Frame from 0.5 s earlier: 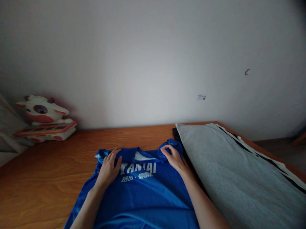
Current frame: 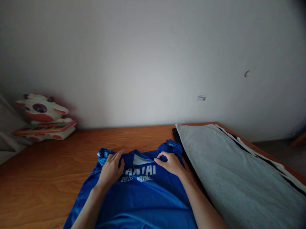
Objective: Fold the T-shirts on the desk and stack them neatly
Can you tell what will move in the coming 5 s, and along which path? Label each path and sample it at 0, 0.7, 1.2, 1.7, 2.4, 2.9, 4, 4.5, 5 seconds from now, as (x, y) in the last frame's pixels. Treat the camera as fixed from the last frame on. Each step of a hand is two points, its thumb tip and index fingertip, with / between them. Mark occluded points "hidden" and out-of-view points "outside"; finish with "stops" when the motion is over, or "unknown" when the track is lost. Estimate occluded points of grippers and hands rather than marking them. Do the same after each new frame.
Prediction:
blue Yantai Marathon T-shirt: (138, 193) (138, 192) (138, 192) (138, 192) (137, 185) (138, 183) (135, 183) stops
left hand: (123, 159)/(125, 152) (120, 155)/(120, 153) (117, 180)/(112, 181) (117, 174)/(117, 175) (119, 162)/(111, 153) (124, 163)/(123, 154) (121, 169)/(117, 157) (121, 169)/(117, 157) (123, 171)/(118, 156)
right hand: (155, 159)/(157, 159) (162, 149)/(160, 146) (162, 150)/(163, 160) (160, 153)/(163, 161) (161, 154)/(163, 145) (162, 150)/(166, 144) (177, 147)/(177, 146) unknown

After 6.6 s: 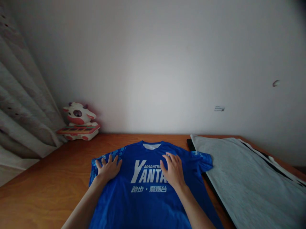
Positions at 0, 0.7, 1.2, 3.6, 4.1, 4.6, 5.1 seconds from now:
right hand: (162, 161)/(162, 157) (199, 162)/(202, 157) (205, 158)/(209, 157) (208, 158)/(208, 155) (204, 145)/(206, 141) (195, 169)/(197, 161) (180, 177)/(182, 163)

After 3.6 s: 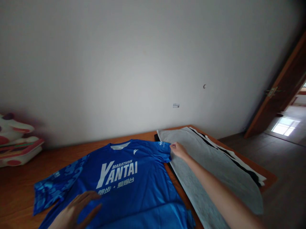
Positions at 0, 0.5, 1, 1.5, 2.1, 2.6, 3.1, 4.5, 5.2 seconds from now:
blue Yantai Marathon T-shirt: (117, 189) (120, 191) (120, 190) (120, 195) stops
right hand: (169, 148)/(170, 146) (167, 138)/(168, 135) (160, 160)/(162, 153) (148, 171)/(150, 158) (128, 166)/(128, 163) (131, 167)/(129, 166) (131, 167)/(129, 166) (111, 166)/(108, 164) (109, 171)/(111, 164)

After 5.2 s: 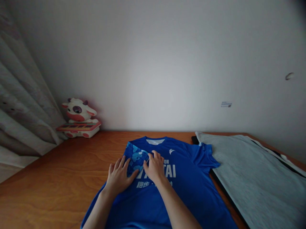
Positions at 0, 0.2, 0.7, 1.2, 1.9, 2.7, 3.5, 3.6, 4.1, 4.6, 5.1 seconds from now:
blue Yantai Marathon T-shirt: (155, 188) (155, 189) (155, 188) (154, 188) (154, 187) (153, 188) (153, 185) (153, 185) (158, 182) stops
left hand: (137, 170)/(129, 159) (134, 166)/(131, 157) (131, 164)/(133, 157) (134, 167)/(137, 161) (136, 157)/(141, 152) (139, 159)/(142, 152) unknown
right hand: (146, 161)/(147, 154) (144, 161)/(143, 154) (140, 165)/(144, 155) (138, 165)/(139, 159) (139, 165)/(141, 156) (143, 163)/(143, 155) (152, 158)/(152, 150) (164, 158)/(163, 152) (177, 158)/(176, 155) (205, 151)/(205, 148) (208, 155)/(208, 154)

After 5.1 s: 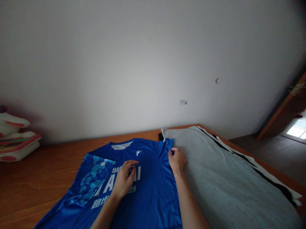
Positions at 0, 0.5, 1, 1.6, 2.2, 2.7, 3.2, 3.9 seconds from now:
left hand: (135, 167)/(139, 163) (133, 160)/(136, 158) (139, 166)/(139, 159) (143, 173)/(145, 168) (151, 184)/(158, 175) (132, 158)/(131, 157) (127, 159)/(128, 155) (150, 183)/(155, 179)
right hand: (170, 150)/(170, 149) (152, 149)/(150, 152) (155, 149)/(154, 151) (163, 146)/(161, 148) (167, 146)/(163, 149) (163, 146)/(159, 150) (162, 146)/(159, 151) (160, 148)/(157, 152)

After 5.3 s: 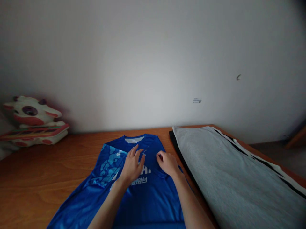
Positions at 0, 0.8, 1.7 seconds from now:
left hand: (142, 156)/(142, 150) (116, 163)/(117, 155) (129, 170)/(128, 159)
right hand: (158, 154)/(156, 157) (143, 164)/(145, 153) (145, 162)/(149, 152)

